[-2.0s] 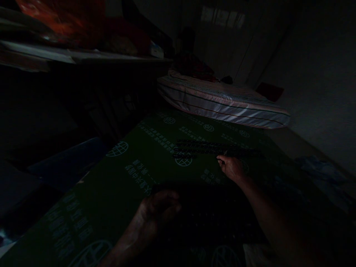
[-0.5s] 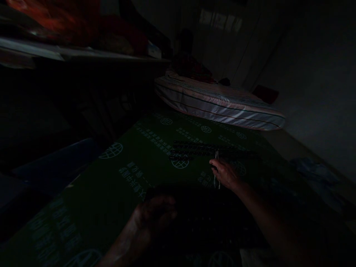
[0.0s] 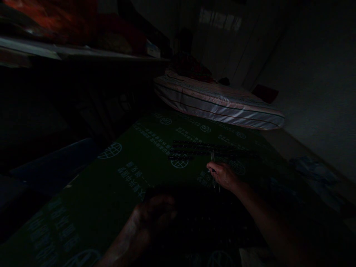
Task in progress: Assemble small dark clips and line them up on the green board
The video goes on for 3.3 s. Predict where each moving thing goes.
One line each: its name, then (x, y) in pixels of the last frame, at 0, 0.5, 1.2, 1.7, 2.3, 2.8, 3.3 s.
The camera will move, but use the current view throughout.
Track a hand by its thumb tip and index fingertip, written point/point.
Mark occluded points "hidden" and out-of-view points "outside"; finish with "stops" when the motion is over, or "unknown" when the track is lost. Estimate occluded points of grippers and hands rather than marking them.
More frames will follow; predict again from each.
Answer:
wire keycap puller with dark handle: (214, 171) (221, 169) (227, 165) (221, 159) (218, 158) (219, 160) (221, 160)
small black keycap: (210, 170) (215, 167) (221, 159) (215, 154) (213, 153) (213, 154) (216, 155)
right hand: (213, 171)/(206, 171) (220, 170)/(211, 168) (224, 162)/(218, 158) (219, 155)/(213, 153) (217, 156)/(210, 153) (217, 156)/(210, 154) (220, 158)/(213, 154)

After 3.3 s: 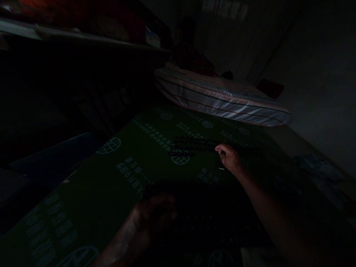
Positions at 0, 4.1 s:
wire keycap puller with dark handle: (223, 157) (133, 170)
small black keycap: (217, 151) (220, 165)
left hand: (174, 212)/(178, 203) (143, 173)/(138, 182)
right hand: (222, 154)/(215, 151) (218, 168)/(218, 163)

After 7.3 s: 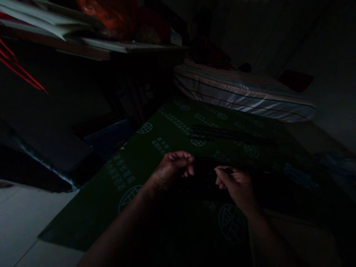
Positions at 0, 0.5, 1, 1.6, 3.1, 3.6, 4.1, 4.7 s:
wire keycap puller with dark handle: (228, 171) (217, 172) (213, 173) (213, 171) (220, 169) (235, 174) (214, 178) (225, 155)
small black keycap: hidden hidden hidden hidden hidden hidden (200, 163) (219, 147)
left hand: (194, 160)/(194, 163) (178, 148)/(178, 149) (187, 154)/(187, 154) (201, 179)/(205, 177) (208, 163)/(206, 163) (207, 171)/(207, 172) (204, 169)/(203, 161) (204, 169)/(202, 162)
right hand: (217, 171)/(215, 171) (208, 174)/(207, 178) (204, 176)/(205, 181) (206, 172)/(206, 171) (208, 166)/(205, 167) (218, 169)/(204, 167) (207, 172)/(198, 170) (219, 150)/(218, 147)

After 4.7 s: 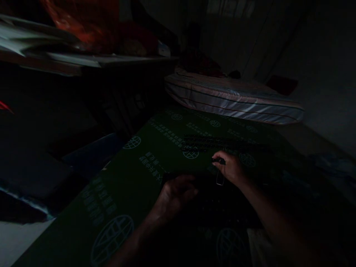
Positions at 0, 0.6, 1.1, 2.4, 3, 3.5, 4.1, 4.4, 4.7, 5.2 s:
wire keycap puller with dark handle: (221, 169) (217, 161) (215, 159) (215, 159) (216, 158) (243, 159) (249, 188) (234, 193) (221, 193) (212, 194)
small black keycap: (214, 160) (212, 154) (211, 152) (210, 151) (213, 151) hidden hidden hidden hidden hidden
right hand: (215, 164)/(213, 160) (213, 157)/(210, 152) (212, 154)/(208, 150) (211, 154)/(207, 149) (212, 153)/(210, 149) (231, 154)/(224, 151) (231, 191)/(236, 192) (217, 192)/(220, 201) (206, 192)/(211, 199) (200, 195)/(206, 204)

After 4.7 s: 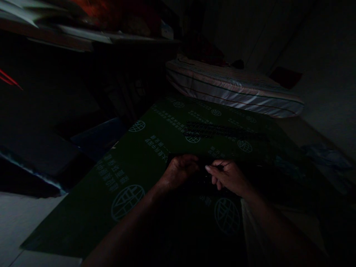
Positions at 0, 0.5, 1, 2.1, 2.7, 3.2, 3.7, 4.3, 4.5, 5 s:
wire keycap puller with dark handle: (219, 168) (210, 169) (212, 170) (221, 166) (232, 163) (214, 174) (212, 171) (223, 155) (225, 145) (220, 139)
small black keycap: hidden hidden hidden hidden hidden (201, 164) (200, 164) (213, 149) (218, 143) (214, 138)
left hand: (198, 168)/(200, 162) (197, 168)/(200, 162) (201, 178)/(204, 172) (205, 172)/(207, 172) (202, 167)/(202, 163) (203, 166)/(201, 163) (202, 167)/(198, 165) (201, 165)/(197, 160) (201, 167)/(199, 163) (199, 171)/(198, 166)
right hand: (206, 167)/(210, 174) (201, 170)/(205, 178) (204, 170)/(203, 173) (209, 164)/(209, 166) (221, 155)/(211, 156) (204, 172)/(199, 162) (203, 170)/(196, 166) (214, 153)/(210, 149) (219, 145)/(216, 142) (215, 140)/(212, 137)

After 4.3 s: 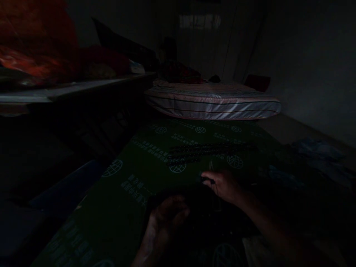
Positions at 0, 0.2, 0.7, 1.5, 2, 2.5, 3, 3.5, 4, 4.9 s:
wire keycap puller with dark handle: (214, 183) (216, 168) (210, 161) (208, 161) (209, 161) (210, 160) (233, 173) (223, 204) (212, 203) (207, 207)
small black keycap: (202, 179) (209, 166) (204, 161) (203, 160) (203, 160) (203, 159) hidden hidden hidden hidden
left hand: (188, 211)/(185, 202) (189, 213)/(187, 205) (188, 217)/(188, 208) (190, 217)/(190, 208) (189, 218)/(189, 208) (189, 217)/(189, 209) (191, 215)/(190, 205) (192, 214)/(192, 206) (192, 215)/(193, 209) (193, 222)/(199, 214)
right hand: (204, 183)/(199, 179) (210, 169)/(206, 166) (205, 163)/(202, 160) (204, 162)/(200, 159) (204, 163)/(200, 159) (203, 163)/(201, 157) (217, 172)/(212, 171) (202, 208)/(198, 213) (197, 212)/(200, 221) (194, 217)/(200, 221)

